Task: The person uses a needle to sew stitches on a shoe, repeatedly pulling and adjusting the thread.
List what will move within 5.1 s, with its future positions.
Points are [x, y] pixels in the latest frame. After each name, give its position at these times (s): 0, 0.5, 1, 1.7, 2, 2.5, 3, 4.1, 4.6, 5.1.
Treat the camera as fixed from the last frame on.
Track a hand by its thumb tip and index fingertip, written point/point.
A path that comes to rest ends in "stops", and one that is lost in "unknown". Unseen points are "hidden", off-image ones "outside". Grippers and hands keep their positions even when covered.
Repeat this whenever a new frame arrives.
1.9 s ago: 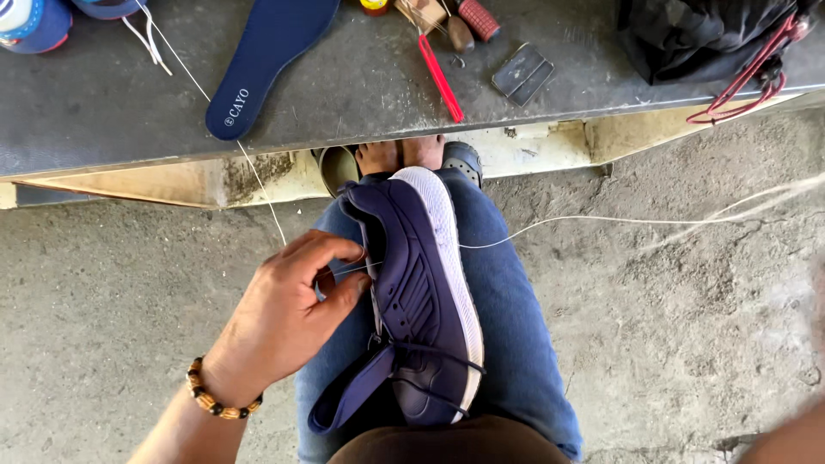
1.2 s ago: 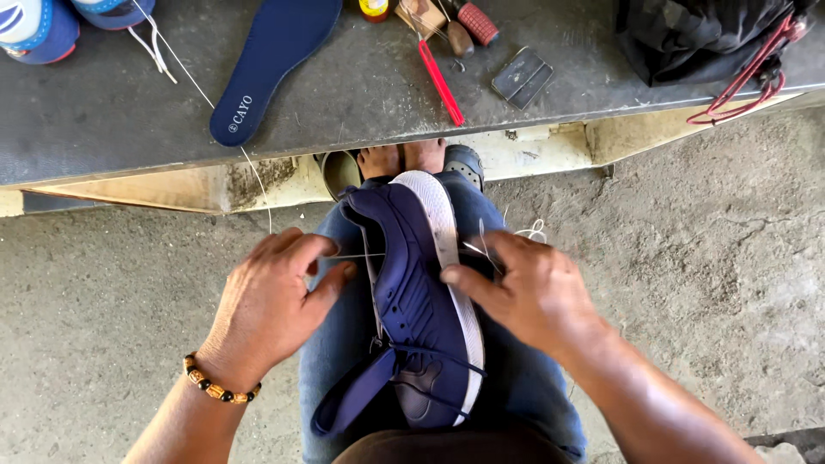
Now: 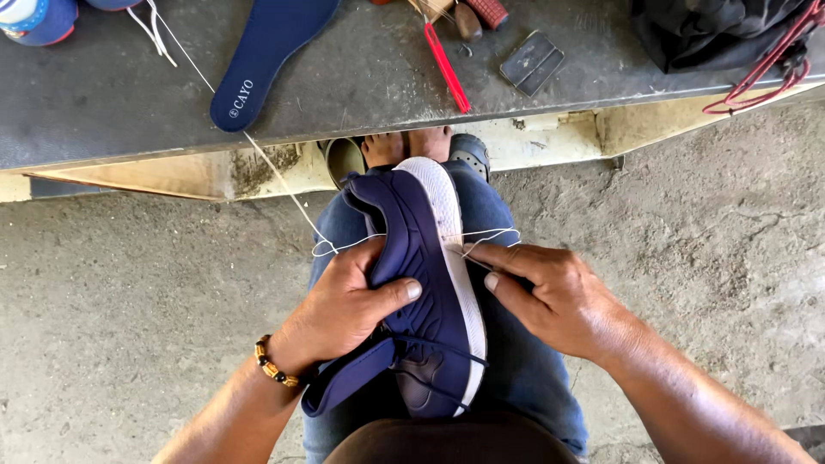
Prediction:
stitching awl needle with handle: [487, 266] [485, 267] [453, 254] [465, 247] [467, 255] [458, 251] [495, 252] [483, 252] [477, 275] [492, 259]
white thread: [490, 235] [490, 235] [490, 235] [331, 234] [360, 240] [335, 201] [473, 236] [349, 235] [485, 243] [480, 244]
left hand: [412, 289]/[411, 270] [420, 286]/[417, 279] [415, 288]/[413, 278] [300, 239]/[299, 210] [359, 245]/[355, 239] [382, 259]/[396, 242] [398, 257]/[411, 239] [321, 246]/[327, 219] [348, 246]/[349, 230] [373, 256]/[374, 227]
right hand: [490, 277]/[466, 247] [491, 275]/[461, 248] [474, 263]/[474, 265] [469, 258]/[473, 250] [465, 263]/[475, 258] [460, 262]/[467, 247] [483, 288]/[500, 264] [504, 256]/[486, 245] [480, 285]/[471, 275] [503, 269]/[494, 259]

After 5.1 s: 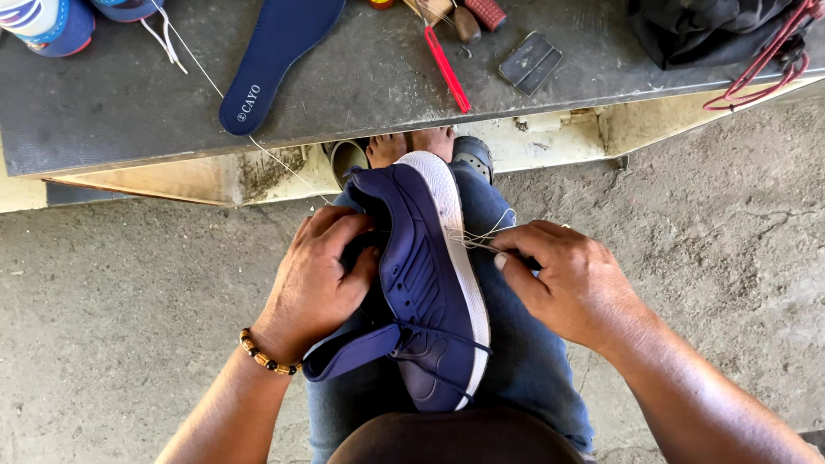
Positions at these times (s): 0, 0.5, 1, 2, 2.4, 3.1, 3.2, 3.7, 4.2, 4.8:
navy sneaker with white sole: [427, 280] [426, 279] [425, 279] [428, 286] [429, 287] [428, 287] [428, 287] [427, 287] [426, 286] [429, 308]
stitching awl needle with handle: [494, 250] [501, 287] [482, 241] [494, 255] [503, 254] [494, 247] [486, 246] [498, 252] [526, 258] [575, 267]
white thread: [482, 236] [488, 231] [475, 232] [489, 236] [489, 237] [470, 241] [313, 230] [480, 244] [605, 196] [487, 274]
left hand: [378, 250]/[378, 221] [381, 254]/[376, 230] [382, 252]/[379, 227] [384, 253]/[391, 238] [383, 252]/[391, 238] [384, 254]/[392, 237] [385, 252]/[392, 236] [386, 252]/[393, 237] [380, 254]/[389, 235] [290, 331]/[284, 349]
right hand: [505, 260]/[496, 251] [506, 287]/[490, 288] [473, 255]/[472, 217] [498, 262]/[484, 247] [510, 259]/[499, 252] [495, 252]/[484, 244] [492, 250]/[478, 242] [499, 258]/[484, 251] unknown

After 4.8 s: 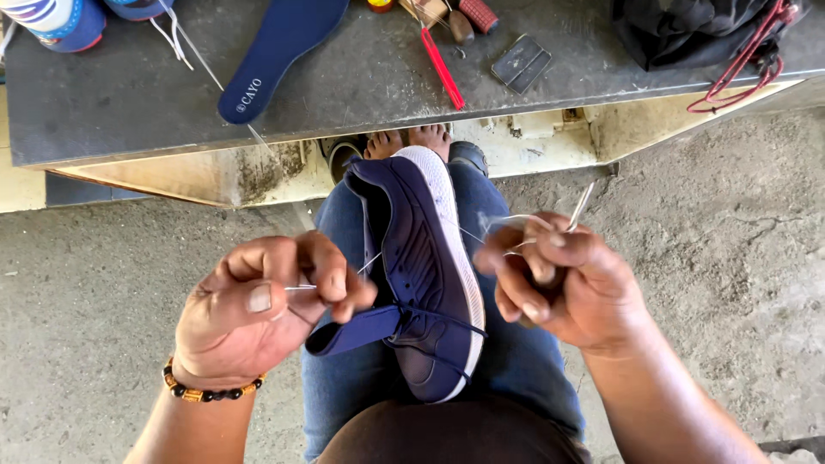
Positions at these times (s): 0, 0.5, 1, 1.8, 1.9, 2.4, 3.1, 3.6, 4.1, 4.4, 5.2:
navy sneaker with white sole: [423, 273] [425, 276] [424, 275] [406, 257] [406, 281] [384, 316] [398, 313] stops
stitching awl needle with handle: [562, 240] [479, 243] [568, 256] [634, 272] [618, 310] [627, 417] [480, 302] [560, 311] [473, 294] [468, 289] [444, 278]
white thread: [477, 236] [474, 233] [491, 225] [513, 263] [510, 254] [507, 328] [488, 295] stops
left hand: [291, 291]/[284, 309] [337, 252]/[313, 264] [318, 219]/[299, 203] [420, 279]/[423, 240] [411, 298]/[417, 269] [384, 314]/[397, 282] [409, 314]/[406, 308] [409, 311]/[398, 303] [406, 307]/[405, 294] [401, 302]/[407, 291] [407, 313]/[399, 312]
right hand: [535, 247]/[541, 280] [448, 260]/[489, 258] [542, 258]/[539, 224] [632, 255]/[579, 250] [608, 277]/[559, 270] [602, 398]/[579, 379] [496, 318]/[475, 296] [552, 329]/[539, 272] [470, 309]/[442, 273] [471, 296]/[442, 270] [468, 287]/[434, 274]

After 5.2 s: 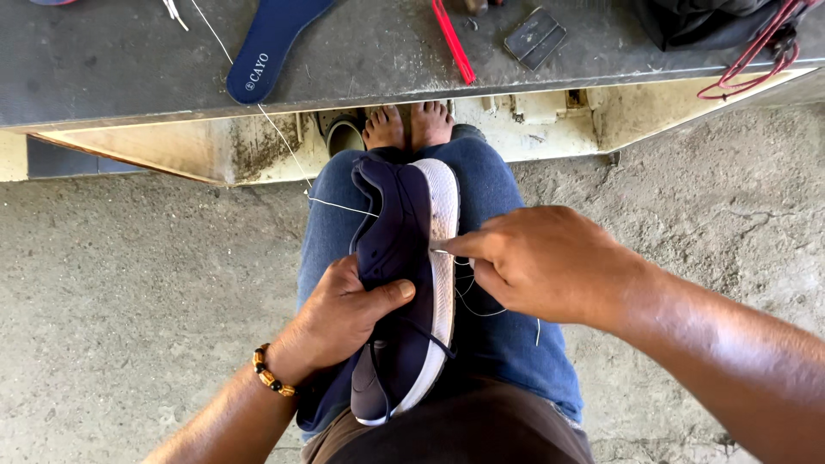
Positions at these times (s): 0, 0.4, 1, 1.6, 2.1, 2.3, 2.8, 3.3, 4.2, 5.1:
navy sneaker with white sole: [401, 286] [398, 287] [414, 276] [416, 274] [421, 272] [422, 271] [419, 272] [421, 271] [417, 269] [415, 269]
stitching awl needle with handle: [451, 254] [437, 253] [456, 231] [451, 229] [484, 241] [540, 232] [480, 227] [489, 253] [509, 254] [488, 225]
white thread: [474, 299] [474, 299] [369, 218] [341, 175] [333, 183] [498, 220] [352, 206] [473, 240] [493, 267] [461, 221]
left hand: [411, 289]/[403, 288] [404, 293]/[407, 281] [356, 223]/[364, 214] [368, 244]/[402, 204] [402, 230]/[408, 213] [398, 231]/[406, 205] [304, 195]/[310, 174] [389, 235]/[391, 209] [366, 224]/[371, 219] [373, 223]/[372, 211]
right hand: [477, 263]/[440, 250] [448, 265]/[450, 263] [463, 238]/[462, 229] [456, 243]/[465, 229] [465, 256]/[489, 245] [547, 221]/[521, 248] [489, 236]/[479, 226] [488, 254]/[473, 253] [512, 266]/[494, 262] [483, 231]/[477, 226]

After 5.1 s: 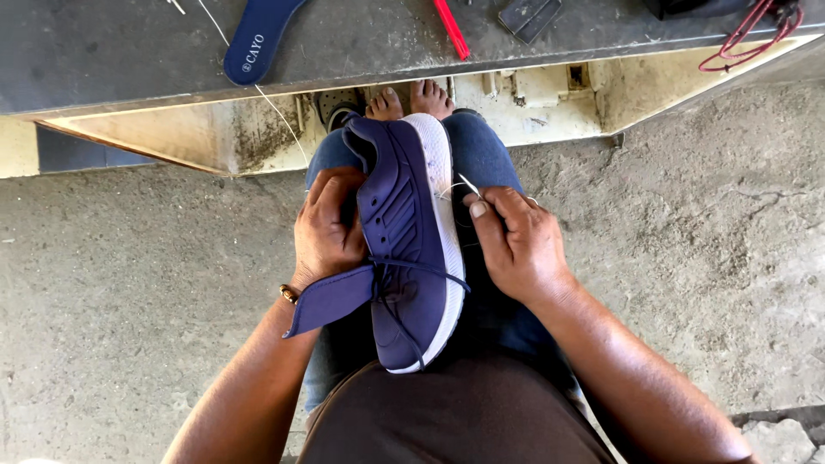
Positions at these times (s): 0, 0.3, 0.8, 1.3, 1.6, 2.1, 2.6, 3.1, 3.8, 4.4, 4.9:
stitching awl needle with handle: [480, 196] [484, 194] [474, 232] [487, 212] [475, 206] [567, 217] [478, 206] [476, 205] [479, 209] [471, 208] [468, 209]
white thread: [451, 189] [470, 202] [467, 208] [479, 224] [476, 229] [494, 220] [478, 203] [476, 219] [478, 222] [476, 228] [473, 237]
left hand: [367, 198]/[366, 186] [364, 201]/[364, 188] [363, 199]/[367, 184] [357, 194]/[359, 189] [368, 202]/[376, 195] [325, 242]/[327, 228] [320, 216]/[334, 211] [380, 212]/[391, 212] [417, 220]/[412, 210] [412, 226]/[410, 214] [407, 225]/[402, 214]
right hand: [475, 201]/[469, 197] [494, 206]/[480, 203] [481, 240]/[465, 222] [495, 223]/[479, 205] [484, 214]/[467, 198] [571, 223]/[555, 173] [490, 214]/[471, 196] [482, 211]/[467, 197] [483, 215]/[467, 200] [479, 216]/[462, 202] [476, 216]/[460, 203]

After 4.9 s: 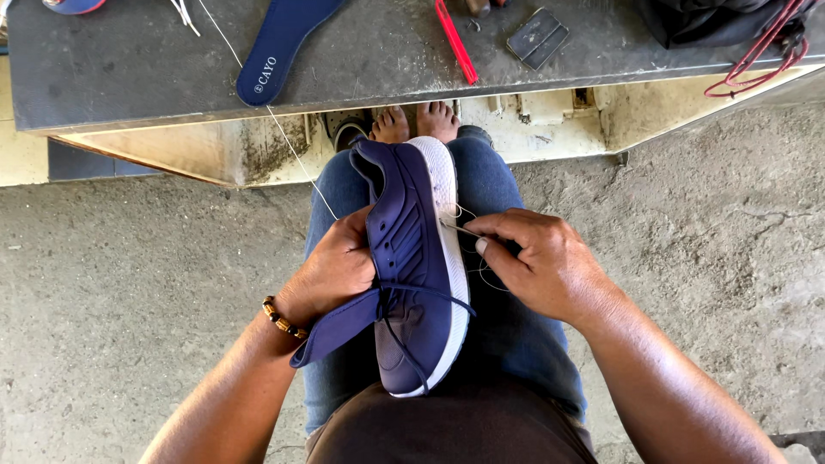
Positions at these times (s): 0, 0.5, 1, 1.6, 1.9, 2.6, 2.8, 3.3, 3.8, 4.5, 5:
stitching awl needle with handle: [474, 235] [470, 232] [469, 229] [475, 231] [494, 227] [486, 237] [481, 235] [492, 245] [481, 240] [474, 240] [460, 241]
left hand: [413, 248]/[408, 236] [413, 240]/[416, 229] [409, 249]/[414, 231] [417, 254]/[422, 233] [391, 275]/[412, 238] [422, 256]/[425, 244] [421, 255]/[424, 244] [421, 258]/[425, 244] [412, 266]/[424, 250] [409, 267]/[423, 244] [415, 268]/[423, 254]
right hand: [483, 242]/[466, 228] [477, 240]/[463, 227] [480, 236]/[471, 229] [486, 237]/[452, 218] [510, 235]/[487, 227] [493, 250]/[469, 220] [487, 245]/[462, 216] [500, 253]/[475, 229] [492, 250]/[468, 228] [490, 249]/[460, 229] [490, 254]/[458, 243]

